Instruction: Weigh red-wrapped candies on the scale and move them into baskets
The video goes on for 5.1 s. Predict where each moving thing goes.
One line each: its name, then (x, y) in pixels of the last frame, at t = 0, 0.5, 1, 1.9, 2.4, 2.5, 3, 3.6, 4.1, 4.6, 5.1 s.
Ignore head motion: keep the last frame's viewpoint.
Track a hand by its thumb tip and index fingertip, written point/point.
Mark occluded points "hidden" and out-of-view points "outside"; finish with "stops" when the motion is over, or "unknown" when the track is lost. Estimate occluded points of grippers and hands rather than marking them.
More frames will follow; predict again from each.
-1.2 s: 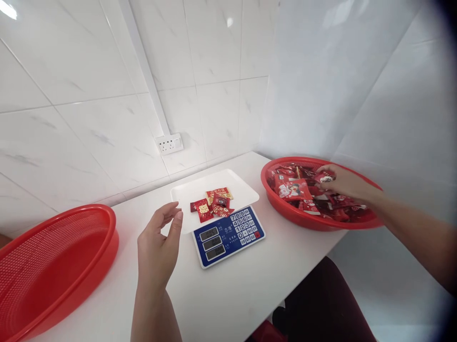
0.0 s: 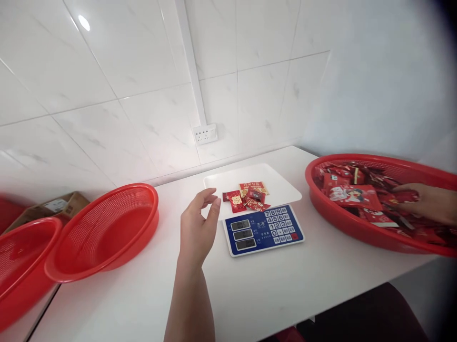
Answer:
dark red candy with white label: hidden hidden (318, 204) (218, 194) (195, 197) (192, 197) (194, 196) (194, 198) (192, 199) (190, 201) (198, 199)
dark red candy with white label: hidden hidden (339, 220) (276, 189) (312, 231) (317, 245) (309, 248) (290, 198) (261, 192) hidden hidden
left hand: (217, 199)/(216, 191) (221, 198)/(216, 191) (270, 216)/(266, 201) (222, 194)/(220, 184) (195, 193)/(188, 181) (192, 193)/(182, 180) (192, 194)/(185, 179) (193, 193)/(187, 180) (190, 194)/(186, 182) (190, 197)/(185, 182) (198, 195)/(193, 181)

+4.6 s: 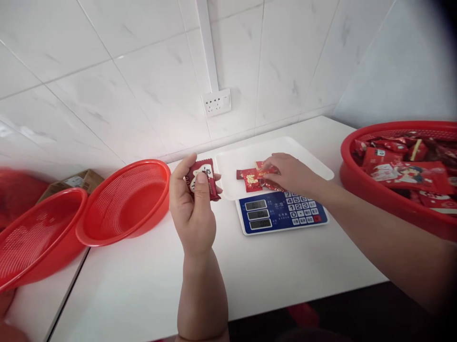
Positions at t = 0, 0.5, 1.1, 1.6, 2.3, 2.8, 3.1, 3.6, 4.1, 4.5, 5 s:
red plastic basket: (125, 202) (125, 202) (125, 202) (125, 202) (125, 202) (125, 202) (125, 202) (125, 202) (125, 202) (132, 199) (162, 194)
dark red candy with white label: (203, 179) (213, 177) (210, 178) (218, 174) (295, 212) (311, 262) (308, 267) stops
left hand: (203, 174)/(196, 156) (213, 172)/(205, 154) (210, 174)/(204, 155) (219, 170)/(212, 152) (292, 214)/(292, 201) (315, 264)/(321, 256) (292, 243)/(288, 232) (285, 193)/(272, 177) (224, 169)/(214, 158) (177, 199)/(163, 193) (218, 195)/(206, 183)
right hand: (264, 174)/(263, 173) (267, 181)/(265, 178) (270, 285)/(253, 265) (275, 322)/(250, 297) (295, 261)/(269, 228) (302, 271)/(284, 266) (302, 276)/(287, 274) (300, 276)/(287, 275) (301, 277)/(286, 273) stops

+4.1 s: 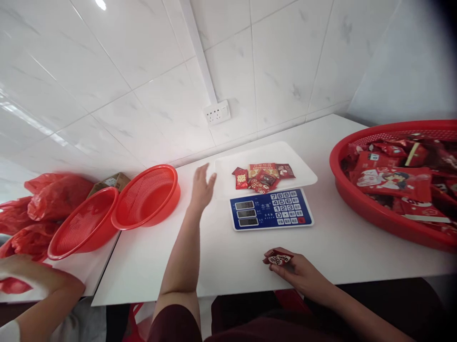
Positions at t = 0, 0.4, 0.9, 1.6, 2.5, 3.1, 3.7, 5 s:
red plastic basket: (146, 197) (147, 197) (165, 194) stops
small red candy with gold label: (241, 179) (241, 179) (241, 179) (242, 173) (179, 198) stops
handful of red candies: (264, 181) (264, 181) (264, 181) (264, 181) (264, 181) (269, 163) (197, 159) (118, 215)
red and gold candy packet: (263, 169) (263, 169) (263, 169) (263, 169) (263, 169) (263, 169) (263, 169) (274, 158)
left hand: (215, 174)/(208, 165) (180, 197)/(170, 192) (211, 196)/(203, 185) (243, 181)/(246, 168) (273, 194)/(267, 165) (273, 167)/(270, 162) (202, 159)/(203, 155) (272, 157)/(265, 142)

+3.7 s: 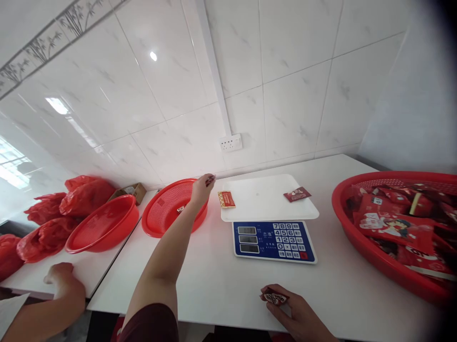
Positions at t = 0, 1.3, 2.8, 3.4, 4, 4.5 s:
red plastic basket: (103, 224) (103, 224) (100, 225) (95, 252) (162, 284) (186, 247)
handful of red candies: (209, 181) (144, 216) stops
red and gold candy packet: (226, 199) (278, 189) (149, 217) stops
left hand: (213, 181)/(215, 177) (277, 187)/(272, 173) (133, 227)/(129, 221) (140, 228)/(134, 219) (168, 223)/(164, 219) (163, 213)/(157, 214)

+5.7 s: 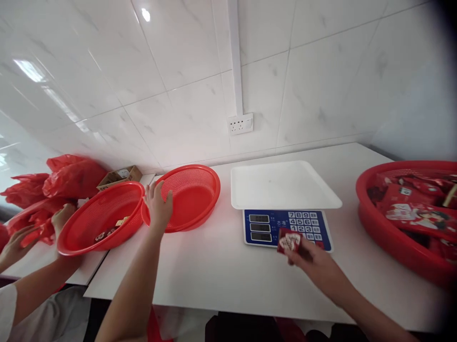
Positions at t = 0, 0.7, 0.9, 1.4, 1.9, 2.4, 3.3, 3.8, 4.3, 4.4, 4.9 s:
dark red candy with white label: (289, 241) (272, 183) stops
large red cartoon snack packet: (419, 218) (419, 218) (419, 218) outside outside outside outside outside hidden hidden hidden
red and white snack packet: hidden hidden hidden hidden hidden hidden hidden hidden (455, 221) outside outside
left hand: (167, 192)/(160, 182) (263, 227)/(264, 214) (271, 237)/(275, 229) (265, 232)/(269, 229) (265, 231)/(267, 228) (266, 230)/(269, 229) (267, 234)/(271, 231) stops
right hand: (282, 257)/(279, 253) (424, 226)/(412, 198) (445, 235)/(423, 211) outside outside (423, 234)/(404, 214) outside unknown

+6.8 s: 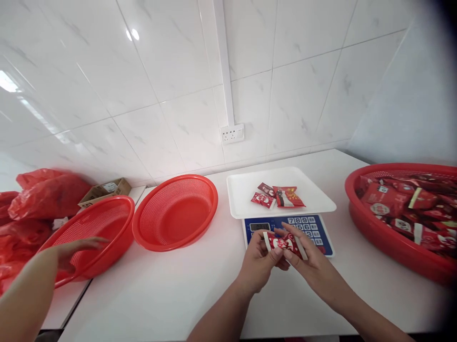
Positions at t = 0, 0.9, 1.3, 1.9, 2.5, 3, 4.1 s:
red and white snack packet: (284, 243) (310, 249) (310, 248) (275, 192) (267, 188) (263, 187) (263, 187)
left hand: (285, 251)/(278, 240) (225, 207)/(193, 188) (216, 212)/(194, 189) (255, 236)/(255, 223) (252, 234)/(255, 224) (251, 234)/(253, 224) (246, 229)/(248, 222)
right hand: (284, 243)/(280, 226) (312, 252)/(305, 248) (311, 251)/(307, 247) (306, 199)/(303, 185) (273, 198)/(268, 191) (265, 196)/(262, 189) outside

